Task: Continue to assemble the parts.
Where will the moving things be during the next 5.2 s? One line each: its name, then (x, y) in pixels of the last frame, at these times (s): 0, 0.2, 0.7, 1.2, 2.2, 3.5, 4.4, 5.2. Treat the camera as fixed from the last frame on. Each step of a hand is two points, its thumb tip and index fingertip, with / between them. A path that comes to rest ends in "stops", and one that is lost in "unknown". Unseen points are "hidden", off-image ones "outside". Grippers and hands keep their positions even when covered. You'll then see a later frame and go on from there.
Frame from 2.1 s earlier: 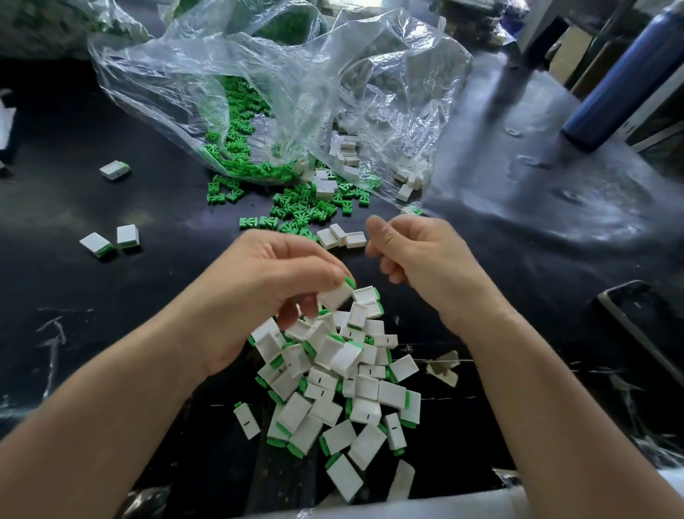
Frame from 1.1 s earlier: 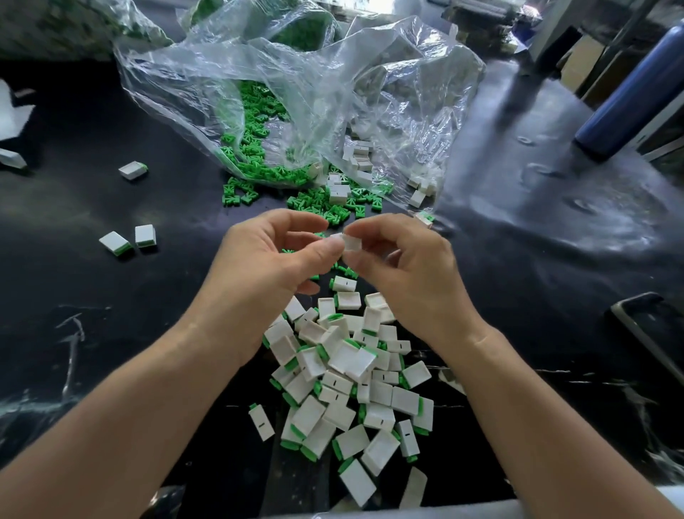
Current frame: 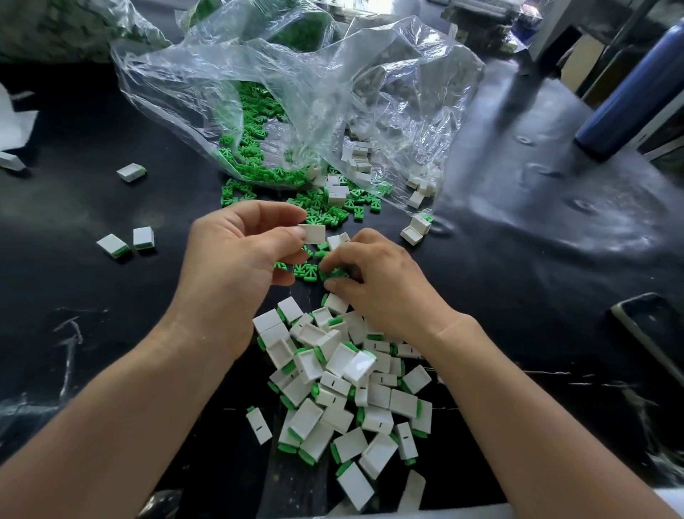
white plastic housing: (313, 233) (315, 234) (319, 247) (339, 257) (341, 259) (346, 251) hidden (349, 274)
green plastic clip: (337, 274) (345, 271) (368, 261) (362, 241) (355, 249) (349, 245) (359, 252) hidden
left hand: (306, 227)/(312, 215) (307, 228)/(313, 216) (319, 248)/(334, 232) (346, 262)/(345, 252) (357, 268)/(367, 257) (359, 257)/(362, 237) (371, 269)/(382, 258) (349, 273)/(380, 264)
right hand: (319, 275)/(312, 260) (327, 283)/(321, 278) (358, 265)/(360, 258) (354, 249)/(349, 231) (351, 247)/(351, 236) (360, 227)/(344, 238) (355, 233)/(318, 292) (346, 247)/(320, 293)

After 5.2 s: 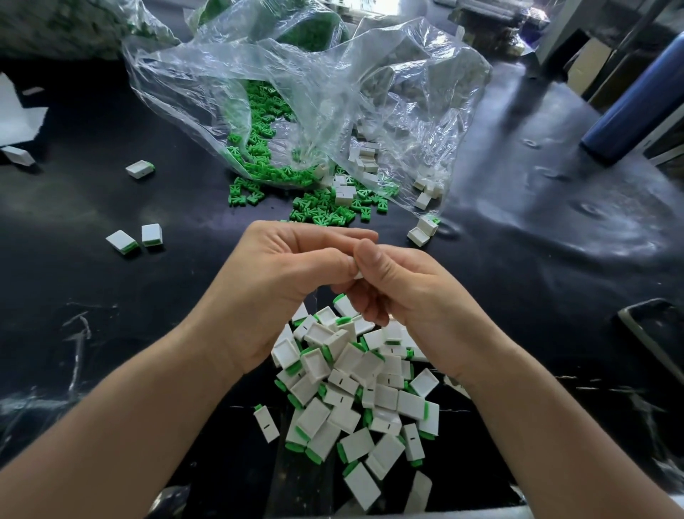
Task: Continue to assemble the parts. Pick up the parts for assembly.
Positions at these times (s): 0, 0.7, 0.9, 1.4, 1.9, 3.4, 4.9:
white plastic housing: (358, 274) (355, 279) (354, 278) (356, 265) (353, 247) (328, 367) (328, 367)
green plastic clip: hidden hidden hidden (365, 248) (356, 229) (337, 379) (337, 379)
white plastic housing: hidden hidden hidden hidden hidden (316, 233) (336, 244)
left hand: (360, 274)/(391, 265) (355, 279)/(386, 273) (352, 276)/(386, 269) (369, 264)/(391, 256) (350, 249)/(371, 237) (321, 230)/(328, 215) (332, 250)/(349, 230)
right hand: (358, 247)/(330, 293) (355, 248)/(333, 294) (355, 249)/(336, 294) (367, 238)/(321, 291) (395, 205)/(362, 282) (349, 233)/(334, 231) (367, 231)/(367, 215)

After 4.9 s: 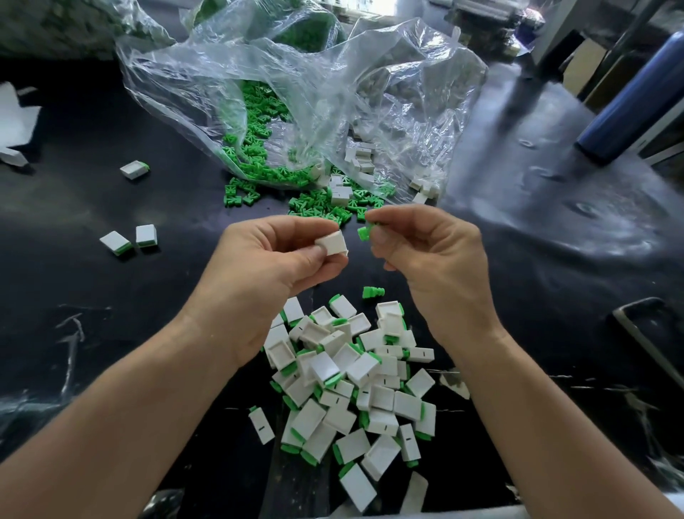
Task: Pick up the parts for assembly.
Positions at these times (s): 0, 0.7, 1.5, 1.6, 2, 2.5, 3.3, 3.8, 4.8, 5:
white plastic housing: (331, 244) (334, 250) (334, 271) (333, 273) (334, 247) (340, 261) (352, 255) hidden hidden hidden
green plastic clip: (366, 230) (351, 245) (345, 267) (343, 269) (350, 247) (352, 262) (373, 256) (364, 253) (352, 263) (351, 263)
left hand: (327, 250)/(345, 230) (346, 262)/(348, 247) (339, 278)/(351, 269) (337, 277)/(347, 270) (347, 255)/(353, 247) (351, 270)/(357, 278) (374, 273)/(375, 246) (379, 283)/(383, 254) (376, 277)/(379, 263) (376, 274)/(375, 264)
right hand: (363, 231)/(363, 215) (350, 247)/(343, 232) (353, 261)/(340, 253) (352, 261)/(340, 255) (355, 244)/(349, 234) (352, 261)/(348, 262) (377, 221)/(321, 279) (365, 220)/(315, 295) (350, 240)/(312, 293) (347, 244)/(308, 295)

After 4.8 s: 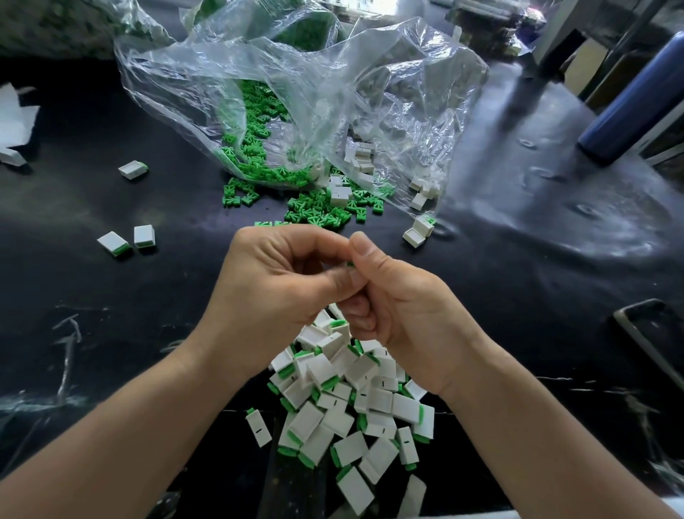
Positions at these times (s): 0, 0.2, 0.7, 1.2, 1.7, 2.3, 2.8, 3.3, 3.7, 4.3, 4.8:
white plastic housing: hidden hidden hidden hidden hidden (355, 271) (355, 277) (356, 275) (357, 273) (359, 270) (347, 314)
green plastic clip: (349, 264) (348, 264) (354, 266) (355, 257) (356, 248) (355, 258) hidden hidden hidden (362, 260) hidden
left hand: (373, 279)/(376, 265) (373, 276)/(373, 265) (390, 292)/(383, 263) (380, 282)/(388, 258) (381, 274)/(382, 245) (351, 267)/(384, 257) (356, 272)/(369, 278) (353, 281)/(373, 284) (352, 281)/(367, 285) (360, 274)/(383, 271) (372, 306)/(367, 313)
right hand: (347, 241)/(309, 294) (344, 246)/(306, 296) (350, 239)/(284, 252) (347, 248)/(327, 286) (359, 239)/(336, 275) (352, 249)/(322, 289) (359, 243)/(343, 304) (342, 242)/(336, 300) (338, 245)/(319, 291) (361, 226)/(345, 295) (372, 236)/(371, 253)

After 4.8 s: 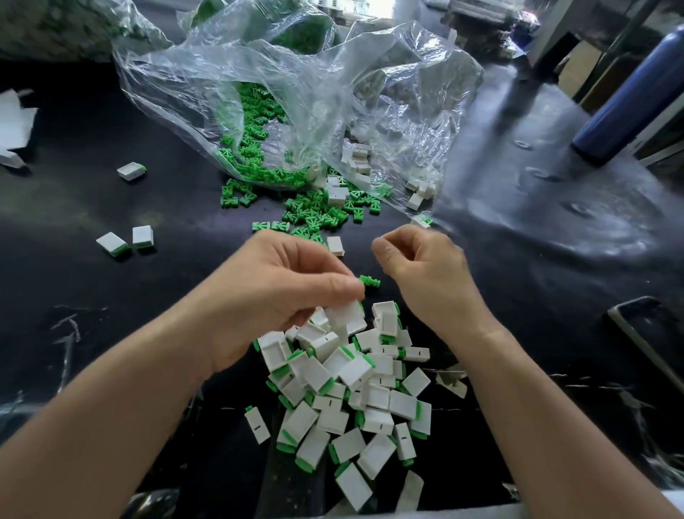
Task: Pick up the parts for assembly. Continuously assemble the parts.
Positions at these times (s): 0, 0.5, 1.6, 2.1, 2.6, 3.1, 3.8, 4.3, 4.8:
white plastic housing: (344, 312) (322, 349) stops
white plastic housing: (336, 245) (334, 248) (297, 217) (307, 226) (335, 256) (334, 254) (335, 249) (339, 257) (348, 258)
green plastic clip: hidden (310, 273) (313, 278) (343, 264) (353, 244) (348, 251) (346, 247) (352, 255) (354, 255)
left hand: (368, 303)/(364, 310) (308, 237)/(316, 232) (308, 215)/(301, 212) (316, 230)/(312, 222) (344, 272)/(352, 254) (347, 263)/(349, 255) (349, 258)/(349, 249) (361, 270)/(359, 255) (357, 273)/(362, 244)
right hand: (369, 236)/(368, 252) (337, 257)/(319, 225) (299, 279)/(300, 255) (345, 236)/(338, 257) (359, 221)/(347, 242) (349, 225)/(338, 247) (346, 236)/(342, 245) (361, 245)/(355, 259) (361, 239)/(324, 279)

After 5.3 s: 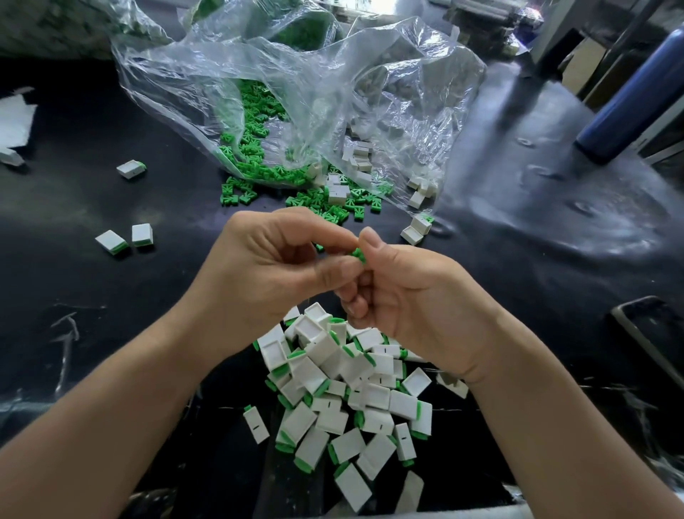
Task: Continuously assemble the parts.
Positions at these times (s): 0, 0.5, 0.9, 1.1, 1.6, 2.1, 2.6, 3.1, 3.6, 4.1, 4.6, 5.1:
green plastic clip: (359, 255) hidden hidden hidden (361, 251) (355, 258) (348, 272) (355, 262) (355, 258) (357, 258) (356, 259) hidden
left hand: (360, 276)/(364, 258) (364, 279)/(378, 253) (369, 275)/(379, 243) (376, 283)/(375, 245) (367, 271)/(370, 239) (356, 284)/(369, 252) (362, 294)/(367, 267) (362, 294)/(373, 256) (368, 279)/(382, 272) (391, 311)/(387, 274) (352, 277)/(377, 266) (351, 276)/(368, 276)
right hand: (342, 234)/(337, 280) (352, 227)/(331, 284) (354, 248)/(328, 271) (354, 248)/(336, 281) (357, 225)/(328, 277) (360, 238)/(342, 288) (339, 248)/(348, 295) (356, 228)/(331, 294) (349, 223)/(310, 327) (352, 232)/(286, 303) (350, 217)/(337, 308) (338, 240)/(317, 300)

